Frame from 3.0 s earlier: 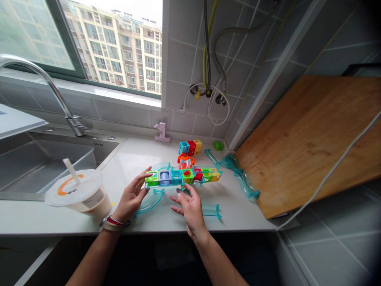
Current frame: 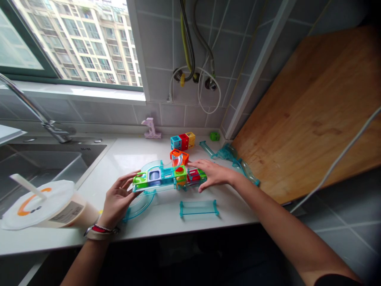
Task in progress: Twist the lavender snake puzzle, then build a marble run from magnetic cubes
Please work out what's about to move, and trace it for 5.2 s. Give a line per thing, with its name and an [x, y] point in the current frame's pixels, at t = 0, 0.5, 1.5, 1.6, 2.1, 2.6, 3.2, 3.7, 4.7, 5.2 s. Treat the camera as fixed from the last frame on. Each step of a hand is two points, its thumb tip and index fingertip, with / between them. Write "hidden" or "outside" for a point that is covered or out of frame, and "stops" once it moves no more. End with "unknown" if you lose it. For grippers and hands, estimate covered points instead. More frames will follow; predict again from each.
right hand: [200, 190]/[187, 165] [208, 177]/[202, 172] [205, 177]/[201, 167] [206, 177]/[200, 166] [206, 174]/[200, 165] [206, 175]/[200, 164] [205, 175]/[197, 163] [199, 173]/[195, 164] [200, 183]/[191, 160] [202, 181]/[191, 161]

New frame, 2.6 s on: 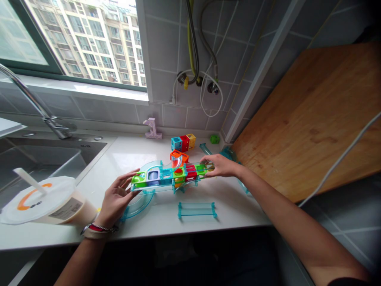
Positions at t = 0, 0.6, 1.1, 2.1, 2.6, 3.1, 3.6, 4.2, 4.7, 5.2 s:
left hand: [141, 190]/[137, 176] [141, 190]/[136, 175] [141, 191]/[136, 176] [140, 190]/[136, 175] [140, 190]/[136, 175] [141, 190]/[135, 173] [142, 190]/[136, 174] [143, 187]/[138, 172] [147, 184]/[141, 168] [146, 184]/[141, 168]
right hand: [205, 177]/[200, 166] [204, 177]/[197, 165] [199, 175]/[195, 165] [199, 185]/[191, 162] [201, 183]/[191, 163] [202, 180]/[192, 163] [202, 181]/[192, 164] [201, 177]/[192, 163] stops

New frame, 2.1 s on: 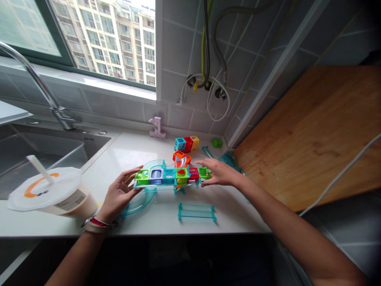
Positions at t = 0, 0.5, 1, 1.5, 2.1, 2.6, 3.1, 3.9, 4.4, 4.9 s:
left hand: [143, 187]/[140, 172] [144, 187]/[140, 172] [144, 187]/[139, 169] [145, 187]/[140, 170] [147, 184]/[142, 169] [150, 182]/[146, 166] stops
right hand: [201, 187]/[195, 163] [203, 185]/[195, 164] [204, 182]/[195, 165] [204, 183]/[195, 165] [203, 179]/[195, 165] stops

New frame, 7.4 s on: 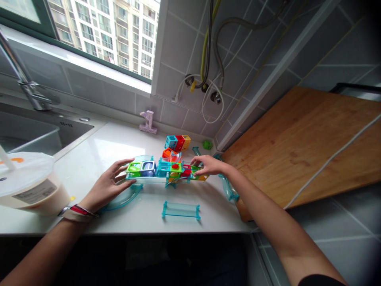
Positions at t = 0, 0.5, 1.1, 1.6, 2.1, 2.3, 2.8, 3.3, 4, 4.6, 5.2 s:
green, purple and blue cube marble run section with teal rails: [149, 168] [155, 168] [155, 168] [155, 168] [155, 168] [155, 168] [155, 168] [155, 168] [155, 168] [162, 176] [159, 173]
red, green and yellow magnetic cube row: [195, 171] [196, 170] [195, 171] [195, 171] [194, 172] [194, 172] [194, 171] [194, 171] [195, 169] [202, 175] [200, 179]
curved translucent teal track: [176, 158] [176, 158] [176, 158] [173, 158] [168, 150] [163, 149] [151, 211] [148, 215] stops
left hand: [136, 181]/[134, 162] [121, 177]/[123, 159] [129, 168]/[127, 154] [171, 167]/[173, 154] [172, 155]/[175, 147] [169, 161]/[173, 149] [147, 219]/[158, 206] [185, 174]/[189, 161] [188, 167]/[190, 155] [189, 162]/[189, 152] [175, 172]/[174, 161]
right hand: [195, 177]/[191, 166] [195, 178]/[189, 165] [195, 177]/[188, 166] [194, 178]/[186, 165] [194, 178]/[185, 165] [194, 179]/[185, 165] [193, 178]/[186, 165] [193, 178]/[187, 165] [194, 175]/[190, 157] [201, 180]/[198, 158] [200, 185]/[196, 165]

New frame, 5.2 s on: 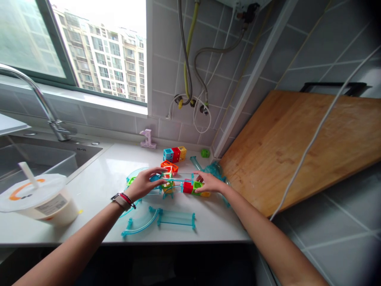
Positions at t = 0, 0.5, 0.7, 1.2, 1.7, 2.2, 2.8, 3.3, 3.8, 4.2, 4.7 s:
red, green and yellow magnetic cube row: [197, 188] [198, 187] [198, 188] [198, 190] [198, 189] [195, 183] [188, 178] [188, 177] [187, 178] [192, 182] [192, 183]
left hand: [167, 181]/[167, 172] [165, 181]/[165, 174] [166, 181]/[165, 176] [159, 183]/[164, 171] [161, 182]/[163, 172] [160, 182]/[163, 171] [161, 182]/[163, 171] [161, 183]/[163, 173] [169, 183]/[172, 170] [173, 184]/[178, 171] [146, 161]/[150, 157]
right hand: [196, 194]/[192, 174] [200, 198]/[195, 181] [197, 196]/[194, 177] [187, 183]/[187, 169] [200, 198]/[198, 177] [202, 190]/[200, 180] [196, 184]/[194, 175] [195, 183]/[195, 174] [195, 184]/[195, 174] [200, 190]/[199, 178] [200, 192]/[198, 175]

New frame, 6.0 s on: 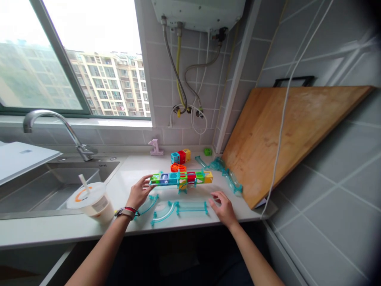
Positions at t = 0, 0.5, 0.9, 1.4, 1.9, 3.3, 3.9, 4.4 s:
left hand: [157, 184]/[153, 176] [155, 187]/[150, 178] [154, 187]/[151, 181] [155, 189]/[150, 178] [159, 191]/[161, 189] [152, 187]/[152, 186] [154, 188]/[153, 184] [144, 188]/[142, 178]
right hand: [211, 200]/[210, 195] [209, 195]/[206, 194] [188, 189]/[187, 189] [188, 181]/[185, 171] [191, 177]/[185, 169] [182, 184]/[175, 175] [184, 184]/[174, 171] [196, 179]/[193, 170]

